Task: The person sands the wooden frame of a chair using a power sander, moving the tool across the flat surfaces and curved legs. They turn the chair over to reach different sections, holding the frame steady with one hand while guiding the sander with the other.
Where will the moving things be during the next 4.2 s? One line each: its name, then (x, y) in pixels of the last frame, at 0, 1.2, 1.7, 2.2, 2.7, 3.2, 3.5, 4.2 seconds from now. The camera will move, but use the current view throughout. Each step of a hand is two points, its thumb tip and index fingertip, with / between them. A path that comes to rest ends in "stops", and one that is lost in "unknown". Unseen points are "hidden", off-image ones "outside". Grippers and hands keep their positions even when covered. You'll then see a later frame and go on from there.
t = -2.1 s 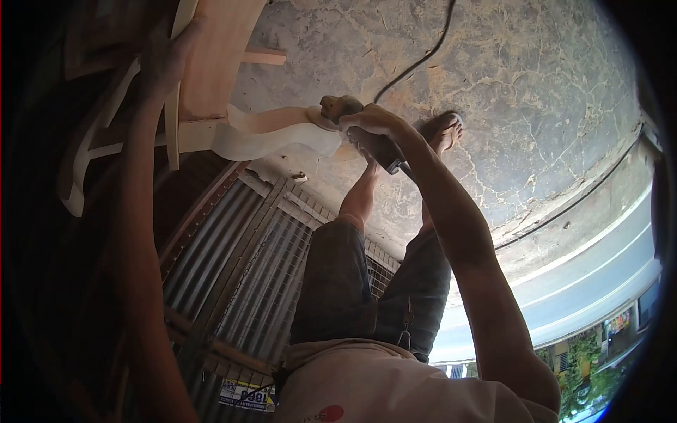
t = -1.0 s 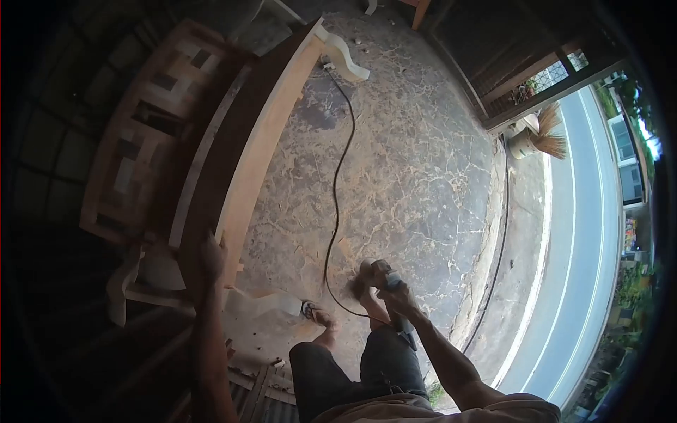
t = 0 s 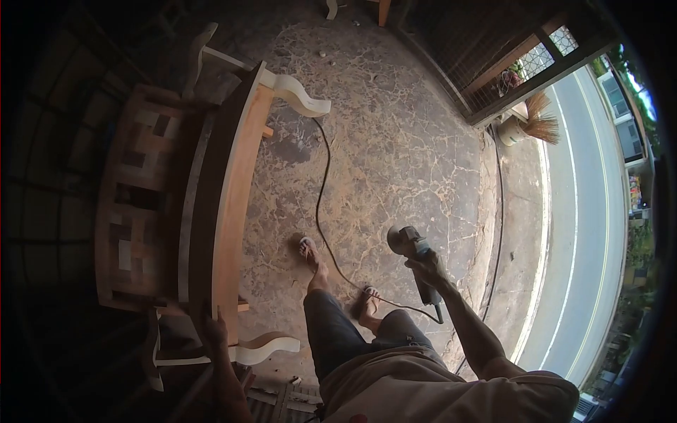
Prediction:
corded power sander: (419, 256) (346, 133) (308, 113) (316, 122) (325, 125) (329, 125) (329, 122) (338, 121)
left hand: (218, 307)/(206, 302) (342, 169)/(348, 186) (297, 109)/(304, 105) (305, 119)/(313, 112) (314, 123)/(325, 116) (316, 124)/(329, 118) (317, 123)/(329, 117) (327, 121)/(339, 116)
right hand: (409, 264)/(414, 258) (352, 140)/(353, 128) (309, 115)/(308, 111) (316, 123)/(316, 117) (326, 125)/(322, 121) (330, 125)/(327, 122) (333, 124)/(328, 120) (339, 123)/(335, 119)

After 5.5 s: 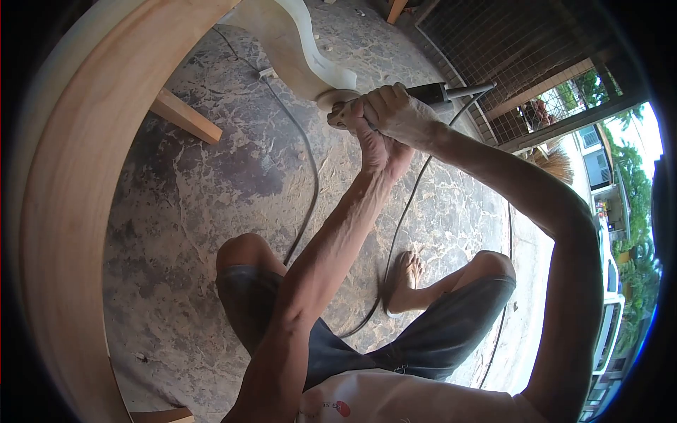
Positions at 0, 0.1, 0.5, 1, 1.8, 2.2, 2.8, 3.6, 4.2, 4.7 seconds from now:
corded power sander: (381, 108) (383, 108) (389, 108) (381, 108) (373, 110) (377, 105) (379, 111) (361, 102) (366, 107) (359, 110)
left hand: (356, 103)/(388, 97) (357, 103)/(389, 98) (364, 103)/(396, 100) (357, 104)/(387, 99) (345, 108)/(375, 103) unknown
right hand: (372, 110)/(371, 103) (375, 111)/(374, 104) (379, 111)/(381, 106) (376, 111)/(371, 104) (365, 116)/(352, 106) (368, 104)/(366, 99) (371, 113)/(368, 105) (351, 103)/(349, 96) (364, 111)/(357, 97) (358, 111)/(348, 96)

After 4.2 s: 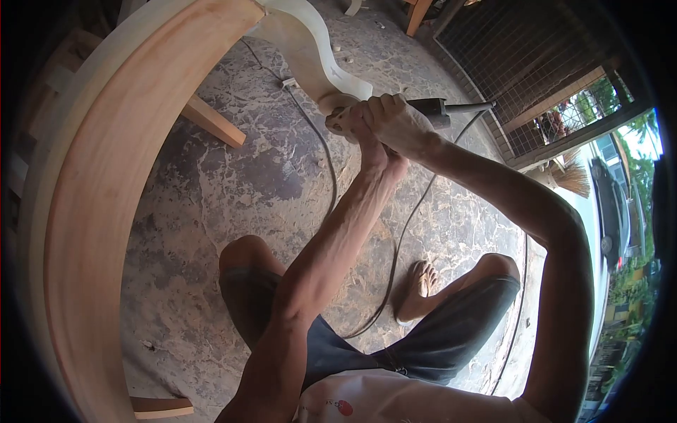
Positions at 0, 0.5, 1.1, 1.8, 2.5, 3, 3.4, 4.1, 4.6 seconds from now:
corded power sander: (379, 116) (372, 119) (347, 91) (357, 108) (449, 136) (394, 122) (404, 124) (393, 118) (394, 118)
left hand: (352, 107)/(378, 106) (346, 103)/(371, 101) (321, 78)/(346, 75) (331, 92)/(359, 88) (393, 110)/(366, 102) (322, 7)/(294, 1) stops
right hand: (377, 120)/(371, 107) (372, 120)/(363, 106) (354, 98)/(345, 80) (356, 107)/(354, 95) (433, 140)/(436, 136) (376, 125)/(378, 129) (385, 124)/(389, 122) (372, 121)/(377, 117) (369, 120)/(374, 117)

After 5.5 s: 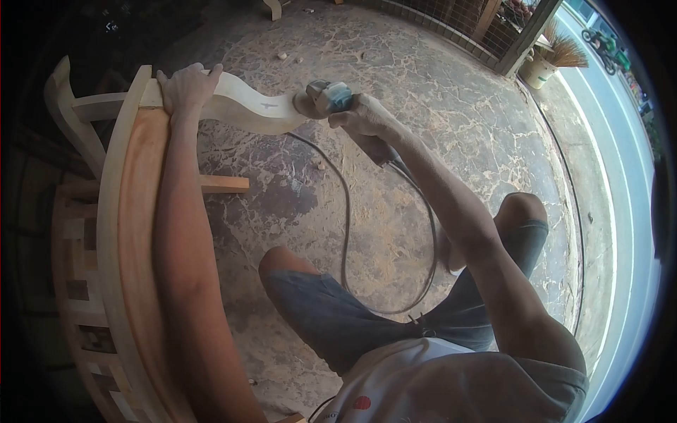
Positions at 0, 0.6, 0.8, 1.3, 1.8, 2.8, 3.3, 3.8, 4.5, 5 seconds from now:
corded power sander: (350, 110) (362, 97) (355, 106) (338, 101) (337, 98) (406, 94) (400, 113) (296, 112) (306, 119) (321, 115)
left hand: (219, 66)/(200, 76) (221, 66)/(200, 77) (220, 66)/(200, 77) (220, 66)/(200, 75) (220, 66)/(200, 76) (303, 129)/(279, 111) (164, 84)/(142, 83) (154, 98)/(137, 84) stops
right hand: (333, 123)/(341, 112) (343, 107)/(352, 96) (340, 116)/(348, 104) (323, 113)/(332, 103) (324, 109)/(331, 100) (400, 88)/(394, 98) (386, 106)/(395, 120) (279, 115)/(305, 122) (292, 126)/(317, 126) (306, 126)/(331, 122)

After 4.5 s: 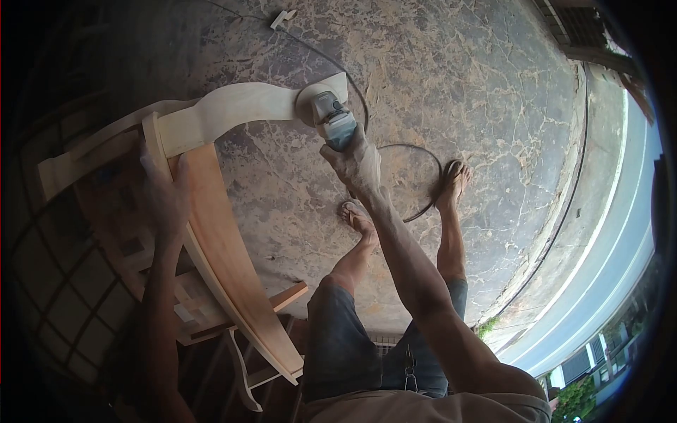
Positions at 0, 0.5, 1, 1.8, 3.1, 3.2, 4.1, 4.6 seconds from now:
corded power sander: (341, 133) (356, 129) (355, 126) (368, 117) (282, 31) (268, 41) (295, 55) (344, 56)
left hand: (181, 155)/(148, 138) (181, 156)/(149, 138) (181, 156)/(149, 137) (182, 153)/(149, 138) (171, 131)/(150, 137) (169, 128)/(148, 135) (172, 138)/(150, 135) (174, 145)/(153, 141)
right hand: (329, 149)/(350, 137) (341, 148)/(364, 133) (341, 144)/(364, 131) (355, 134)/(376, 120) (265, 40)/(279, 43) (248, 53)/(263, 56) (278, 64)/(298, 70) (330, 67)/(344, 64)

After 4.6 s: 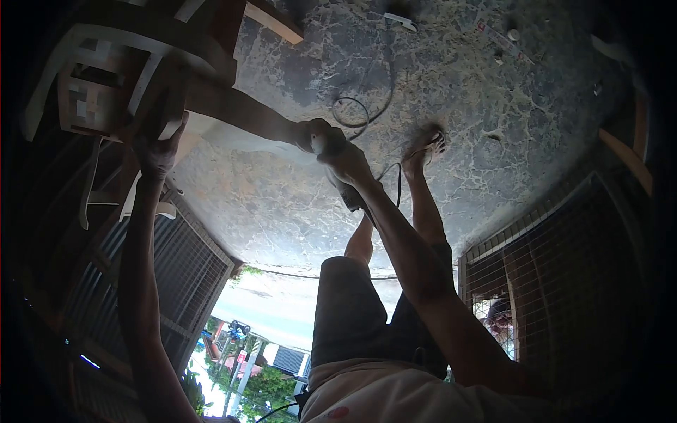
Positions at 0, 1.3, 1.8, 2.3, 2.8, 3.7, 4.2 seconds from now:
corded power sander: (336, 159) (386, 128) (354, 57) (317, 89) (301, 80) (291, 70) (297, 76)
left hand: (181, 114)/(167, 90) (183, 118)/(159, 94) (190, 132)/(160, 93) (148, 170)/(149, 173) unknown
right hand: (319, 161)/(334, 154) (371, 127)/(376, 134) (327, 57)/(348, 70) (298, 89)/(315, 101) (278, 83)/(296, 94) (264, 66)/(286, 87) (275, 74)/(293, 90)

